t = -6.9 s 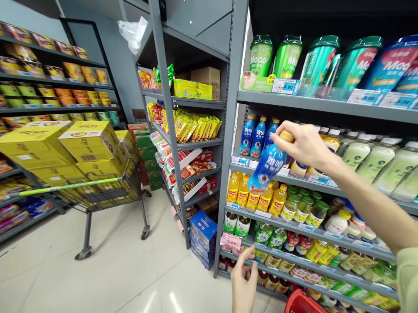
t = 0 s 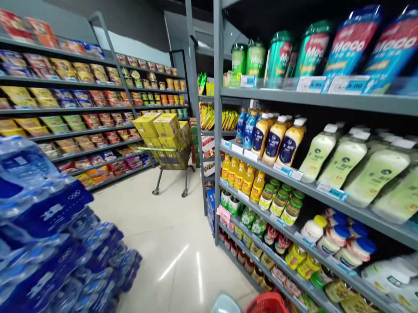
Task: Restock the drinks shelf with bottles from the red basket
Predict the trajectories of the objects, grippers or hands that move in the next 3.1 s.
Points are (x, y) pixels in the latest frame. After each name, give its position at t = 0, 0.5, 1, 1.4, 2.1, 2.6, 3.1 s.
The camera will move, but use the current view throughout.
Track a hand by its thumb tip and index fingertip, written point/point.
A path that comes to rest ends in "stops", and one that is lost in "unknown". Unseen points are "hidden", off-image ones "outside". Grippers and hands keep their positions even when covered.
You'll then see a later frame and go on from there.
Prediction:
blue iced coffee bottle with gold cap: hidden hidden (199, 233) (220, 203) (208, 202) (214, 204) (209, 165)

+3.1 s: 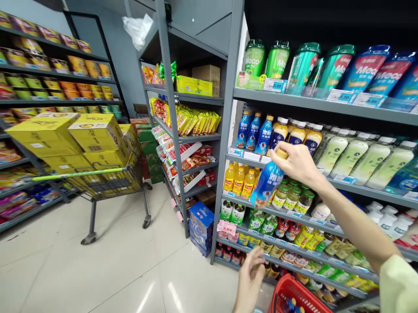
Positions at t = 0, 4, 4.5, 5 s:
right hand: (271, 152)/(278, 160) outside unknown

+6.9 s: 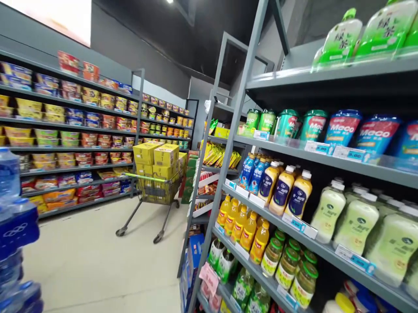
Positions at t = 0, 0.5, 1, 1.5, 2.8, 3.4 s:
blue iced coffee bottle with gold cap: hidden hidden (219, 291) (250, 241) (256, 232) (267, 189)

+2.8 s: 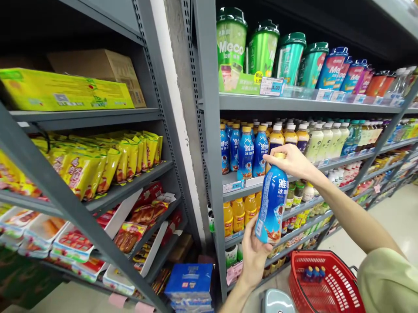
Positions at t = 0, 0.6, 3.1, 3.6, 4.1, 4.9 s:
blue iced coffee bottle with gold cap: (273, 200) (251, 157) hidden hidden hidden hidden
left hand: (269, 246)/(259, 217) (233, 230)/(231, 217) unknown
right hand: (263, 156)/(277, 166) (255, 114)/(268, 132) unknown

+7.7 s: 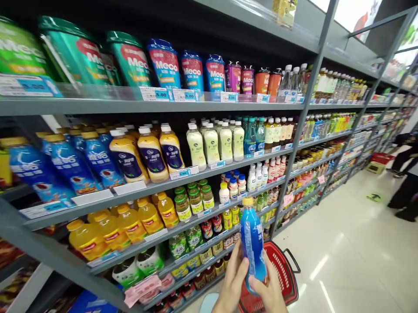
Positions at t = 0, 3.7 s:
blue iced coffee bottle with gold cap: (253, 246) (110, 166)
left hand: (244, 257)/(242, 237) (109, 177)/(116, 147)

